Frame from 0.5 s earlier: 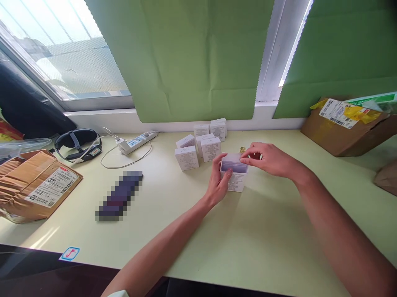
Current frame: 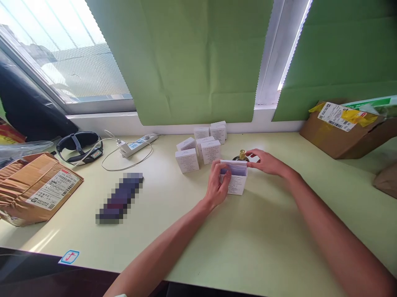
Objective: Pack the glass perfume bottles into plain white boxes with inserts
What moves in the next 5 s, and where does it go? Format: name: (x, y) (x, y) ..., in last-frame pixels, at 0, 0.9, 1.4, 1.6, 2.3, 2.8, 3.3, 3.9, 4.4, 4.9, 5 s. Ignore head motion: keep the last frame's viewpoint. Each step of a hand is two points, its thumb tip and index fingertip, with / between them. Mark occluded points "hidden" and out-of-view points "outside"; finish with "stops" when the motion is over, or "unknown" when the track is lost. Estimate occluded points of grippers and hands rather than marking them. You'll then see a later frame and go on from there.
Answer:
glass perfume bottle with gold cap: (241, 158) (257, 149) (237, 152) (233, 158) (231, 167) (231, 168) (231, 169) stops
left hand: (229, 173)/(229, 171) (231, 173)/(230, 161) (232, 173)/(229, 161) (233, 173)/(230, 161) (232, 175)/(231, 162) stops
right hand: (245, 163)/(244, 156) (257, 149)/(259, 148) (242, 155)/(243, 153) (239, 160)/(240, 157) (238, 168)/(240, 166) (235, 168)/(236, 168) (237, 165)/(231, 159) (238, 168)/(234, 165) (238, 169)/(235, 163) (237, 172)/(234, 168) (236, 172)/(233, 169)

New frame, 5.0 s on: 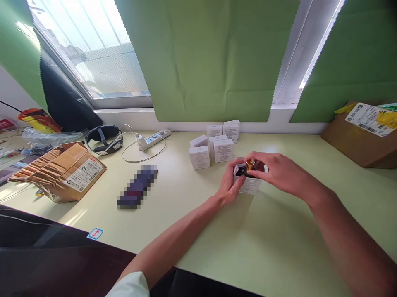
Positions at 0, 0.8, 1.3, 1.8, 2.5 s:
right hand: (250, 171)/(246, 168) (252, 162)/(253, 169) (246, 166)/(247, 173) (259, 166)/(257, 155) (256, 182)/(254, 178)

